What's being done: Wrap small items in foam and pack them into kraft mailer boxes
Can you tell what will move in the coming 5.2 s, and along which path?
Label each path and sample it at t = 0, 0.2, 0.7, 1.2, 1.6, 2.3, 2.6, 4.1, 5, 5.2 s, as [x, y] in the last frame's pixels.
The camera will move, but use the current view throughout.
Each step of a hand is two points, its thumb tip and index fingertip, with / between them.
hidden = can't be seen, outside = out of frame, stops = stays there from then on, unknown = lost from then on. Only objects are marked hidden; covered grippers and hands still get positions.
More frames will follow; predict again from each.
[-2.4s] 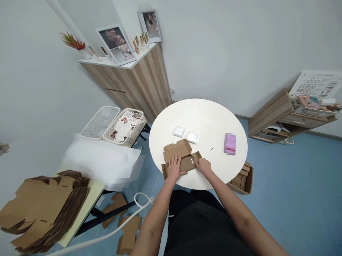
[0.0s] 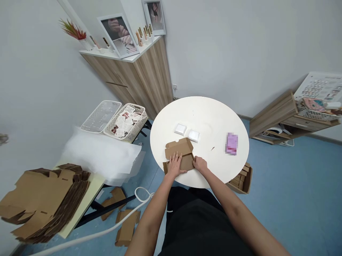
kraft mailer box: [181, 156] [181, 155] [181, 156] [182, 156] [181, 156] [182, 156] [182, 155] [181, 154] [172, 146] [173, 146]
left hand: [186, 171]/[182, 153] [186, 171]/[183, 153] [171, 161]/[168, 156] [174, 169]/[175, 171] [175, 167]/[175, 169] [174, 162]/[175, 164] [171, 162]/[172, 161] [173, 163]/[173, 162] [172, 161]/[167, 146] unknown
right hand: [194, 160]/[194, 161] [190, 163]/[191, 154] [189, 172]/[184, 154] [189, 172]/[185, 153] [189, 172]/[185, 153] [188, 173]/[184, 153] [188, 173]/[185, 153] [187, 173]/[184, 153] [197, 134]/[205, 134] [194, 133]/[202, 133]

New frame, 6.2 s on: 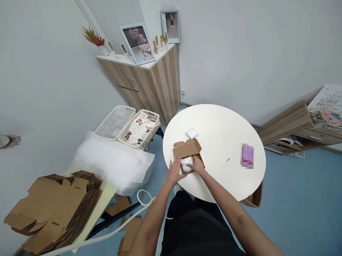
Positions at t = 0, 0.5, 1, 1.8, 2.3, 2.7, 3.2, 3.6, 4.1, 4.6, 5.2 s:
kraft mailer box: [188, 154] [188, 155] [188, 157] [189, 157] [188, 155] [189, 155] [188, 155] [193, 152] [193, 152] [194, 155] [195, 165]
foam-wrapped white packet: [192, 133] [192, 133] [192, 136] [187, 136] [194, 164] [193, 165] [195, 163] [198, 161] [198, 161] [198, 161] hidden
left hand: [186, 173]/[181, 157] [185, 174]/[185, 161] [185, 174]/[185, 161] [186, 175]/[185, 162] [185, 173]/[186, 161] [185, 173]/[186, 161] [184, 173]/[186, 161] [189, 167]/[189, 155] [183, 144]/[181, 141] [186, 150]/[184, 144] [184, 174]/[187, 162]
right hand: [188, 165]/[191, 161] [187, 166]/[191, 161] [193, 133]/[198, 133] [189, 135]/[189, 132] [199, 164]/[194, 160] [197, 164]/[193, 159] [195, 167]/[191, 162] [203, 154]/[204, 153] [202, 141]/[203, 141] [206, 149]/[205, 147] [210, 173]/[204, 163]

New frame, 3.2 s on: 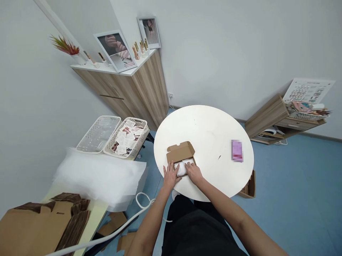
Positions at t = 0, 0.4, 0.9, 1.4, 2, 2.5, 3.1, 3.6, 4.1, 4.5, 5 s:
kraft mailer box: [181, 158] [185, 154] [185, 154] [186, 158] [189, 168] [188, 169] [190, 164] stops
left hand: [179, 177]/[179, 165] [183, 171]/[182, 158] [174, 148]/[173, 145] [177, 153]/[176, 148] [178, 178]/[180, 166] [180, 181]/[180, 168] [181, 174]/[180, 164] [183, 156]/[179, 160] stops
right hand: [189, 170]/[184, 165] [195, 155]/[196, 154] [193, 143]/[194, 142] [197, 150]/[196, 148] [204, 173]/[198, 164] [203, 178]/[197, 165] [204, 172]/[199, 161] [201, 157]/[200, 159] [201, 160]/[201, 158] stops

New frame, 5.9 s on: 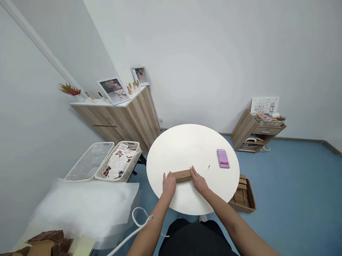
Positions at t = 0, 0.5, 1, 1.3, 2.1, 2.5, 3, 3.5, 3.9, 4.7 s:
kraft mailer box: [182, 176] [184, 178] [209, 185] [264, 192] [251, 191] [241, 188] [243, 188] [260, 183] hidden hidden
left hand: [173, 179]/[175, 176] [175, 178]/[177, 173] [198, 185]/[200, 182] [252, 195]/[251, 189] [241, 200]/[239, 191] [237, 196]/[238, 186] [241, 198]/[241, 188] [244, 195]/[244, 189] [218, 221]/[210, 205] [112, 240]/[109, 229]
right hand: [195, 179]/[190, 169] [195, 182]/[191, 176] [219, 192]/[218, 184] [287, 204]/[282, 191] [258, 196]/[253, 191] [246, 190]/[242, 185] [250, 196]/[245, 188] [260, 192]/[253, 189] [242, 199]/[233, 196] [134, 199]/[133, 199]

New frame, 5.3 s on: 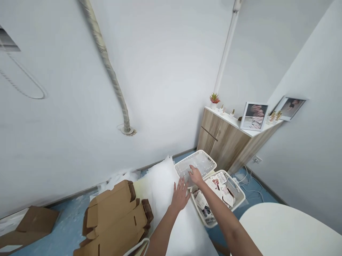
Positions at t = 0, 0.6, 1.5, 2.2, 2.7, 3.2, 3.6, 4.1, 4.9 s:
small clear plastic case: hidden [189, 169] outside outside outside outside outside stops
left hand: [190, 193]/[189, 181] [189, 193]/[189, 181] outside outside outside unknown
right hand: [190, 172]/[189, 166] [190, 168]/[190, 163] outside outside outside outside outside [239, 227]/[236, 218] [223, 213]/[219, 215]

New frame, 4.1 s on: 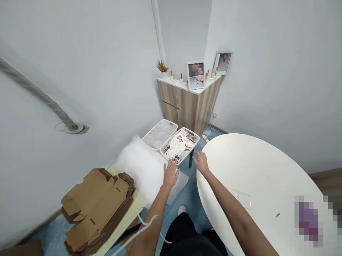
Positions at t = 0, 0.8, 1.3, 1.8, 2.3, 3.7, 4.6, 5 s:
small clear plastic case: [239, 198] [239, 198] [239, 198] [239, 198] [243, 194] [236, 194] [251, 180] [250, 173]
card of dark press-on nails: hidden [184, 150] [206, 166] [230, 190] [230, 191] [231, 193] [245, 180] [246, 173]
left hand: [179, 168]/[178, 160] [179, 165]/[177, 158] [206, 166]/[204, 161] [230, 189]/[227, 182] [225, 201]/[228, 191] [220, 202]/[228, 193] [234, 206]/[227, 184] [238, 211]/[229, 184]
right hand: [194, 157]/[193, 153] [183, 154]/[182, 157] [211, 171]/[208, 165] [234, 197]/[232, 184] [235, 198]/[232, 185] [231, 206]/[228, 194] [246, 186]/[247, 180] [247, 178]/[248, 173]

